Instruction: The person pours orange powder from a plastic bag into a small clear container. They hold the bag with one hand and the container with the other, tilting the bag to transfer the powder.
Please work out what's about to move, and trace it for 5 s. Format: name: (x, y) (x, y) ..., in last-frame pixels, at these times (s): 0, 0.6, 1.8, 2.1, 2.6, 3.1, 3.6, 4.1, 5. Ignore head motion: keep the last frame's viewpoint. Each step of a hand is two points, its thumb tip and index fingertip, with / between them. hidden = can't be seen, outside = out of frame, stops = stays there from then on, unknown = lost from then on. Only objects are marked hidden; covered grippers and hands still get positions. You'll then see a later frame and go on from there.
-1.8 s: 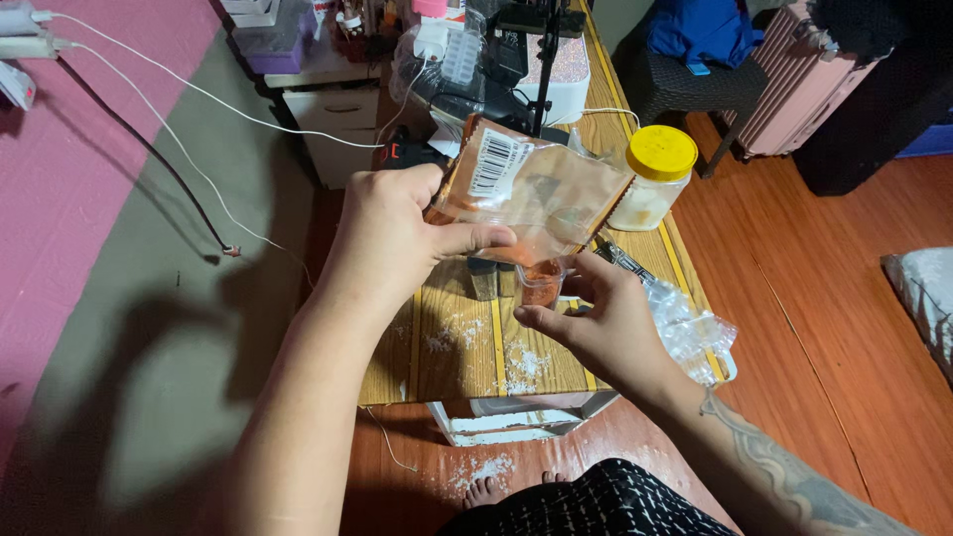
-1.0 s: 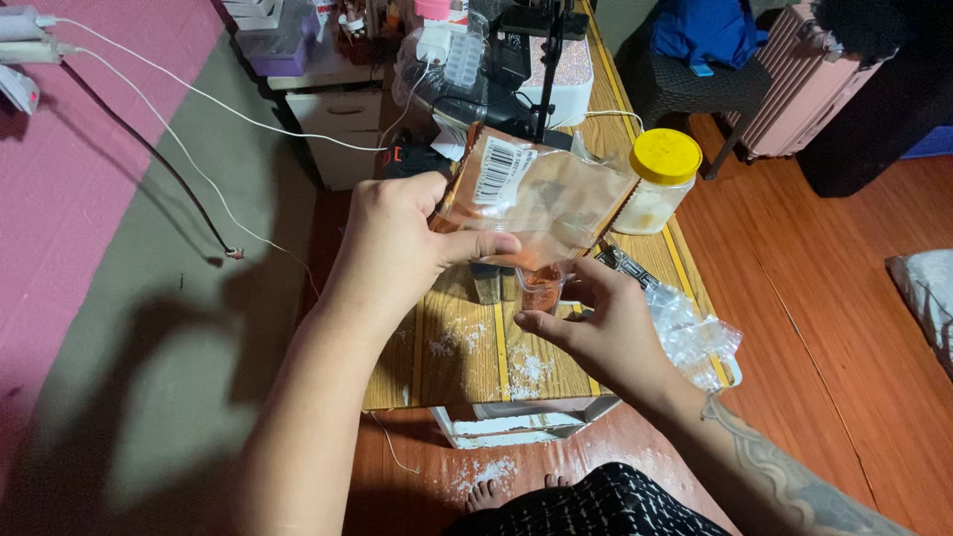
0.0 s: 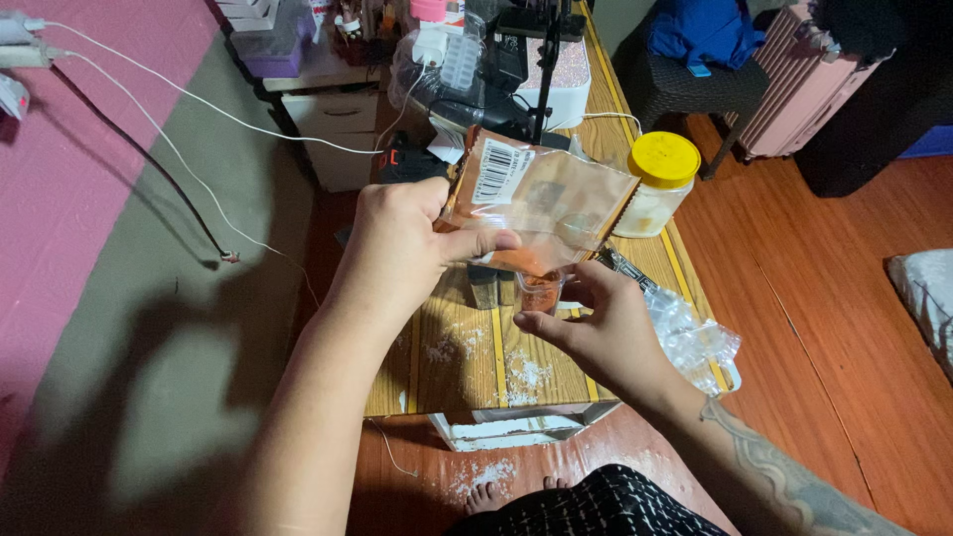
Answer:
left hand: (513, 238)/(480, 213) (513, 235)/(460, 223) (509, 240)/(468, 216) (510, 239)/(474, 211) (510, 242)/(472, 218) (510, 240)/(456, 223) (512, 247)/(448, 226) (506, 238)/(441, 227) (504, 243)/(458, 224)

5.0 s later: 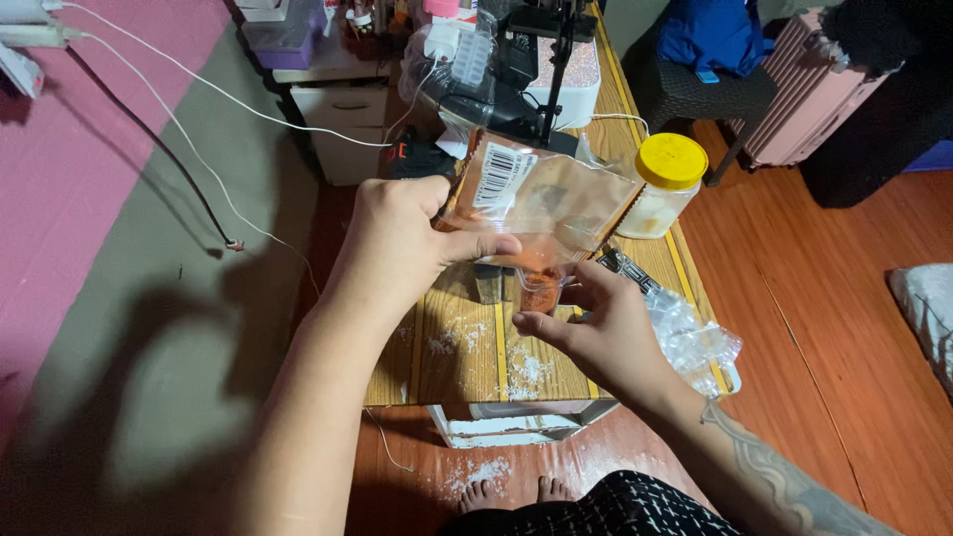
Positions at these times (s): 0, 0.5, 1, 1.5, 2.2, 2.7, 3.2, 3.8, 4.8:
plastic bag of orange powder: (539, 201) (534, 201) (529, 200) (533, 196) (546, 197) (541, 196) (540, 195) (486, 153) (421, 183)
small clear spice jar: (538, 293) (538, 296) (538, 294) (539, 291) (535, 292) (538, 291) (538, 291) (555, 258) (571, 221)
left hand: (512, 241)/(465, 221) (506, 237)/(466, 216) (509, 228)/(466, 220) (515, 230)/(471, 213) (519, 239)/(470, 217) (502, 260)/(474, 220) (498, 257)/(464, 226) (483, 236)/(472, 242) (425, 243)/(442, 246)
right hand: (525, 321)/(533, 280) (524, 323)/(534, 287) (522, 324)/(534, 291) (523, 320)/(534, 280) (523, 320)/(528, 279) (525, 318)/(530, 283) (526, 320)/(533, 280) (544, 285)/(553, 223) (554, 251)/(558, 193)

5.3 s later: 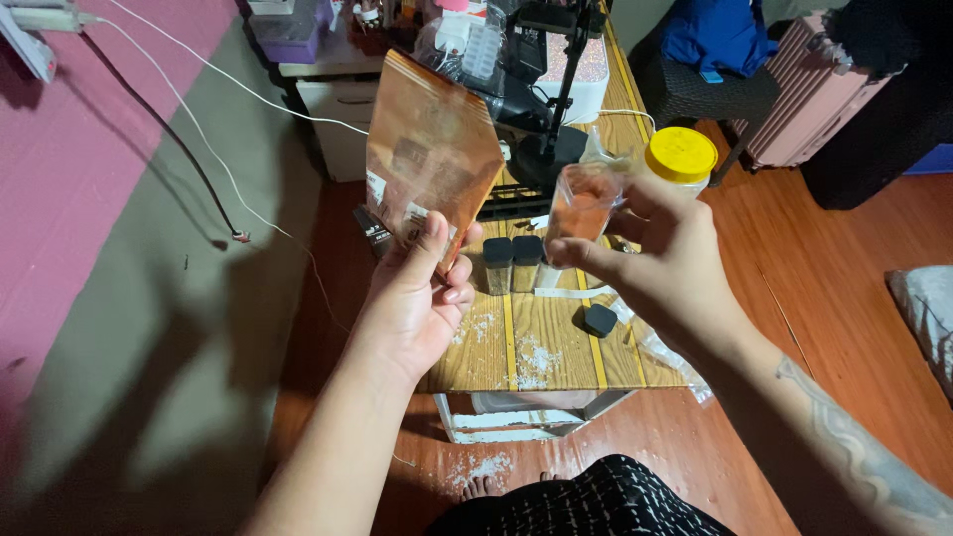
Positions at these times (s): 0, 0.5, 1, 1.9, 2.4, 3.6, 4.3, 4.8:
plastic bag of orange powder: (432, 153) (444, 164) (502, 147) (559, 173) (562, 178) (557, 181) (555, 185) (551, 178)
small clear spice jar: (581, 210) (560, 243) (560, 266) (553, 278) stops
left hand: (435, 219)/(446, 220) (448, 231)/(449, 226) (483, 222)/(448, 217) (524, 205)/(505, 182) (529, 215)/(517, 179) (525, 229)/(499, 198) (525, 226)/(495, 205) (521, 219)/(500, 195)
right hand: (562, 248)/(574, 192) (546, 280)/(551, 222) (547, 296)/(549, 249) (542, 308)/(544, 269) (541, 310)/(544, 280) (538, 312)/(540, 279) stops

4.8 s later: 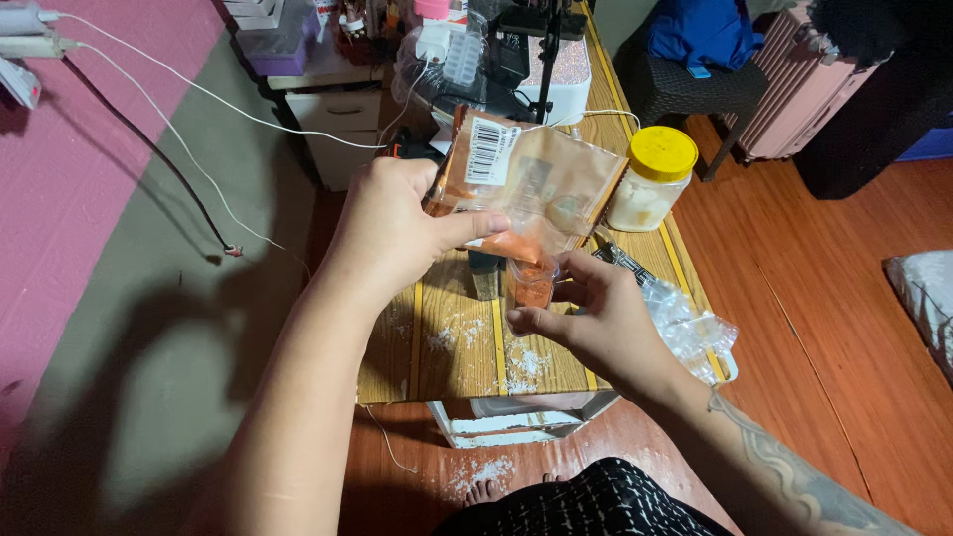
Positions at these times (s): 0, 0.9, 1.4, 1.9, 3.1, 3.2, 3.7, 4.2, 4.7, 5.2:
left hand: (499, 224)/(479, 202) (508, 215)/(471, 200) (513, 223)/(484, 189) (510, 241)/(474, 194) (483, 263)/(420, 237) (484, 259)/(420, 235) (479, 255)/(438, 232) (486, 251)/(437, 230) (489, 231)/(429, 228) (494, 235)/(444, 226)

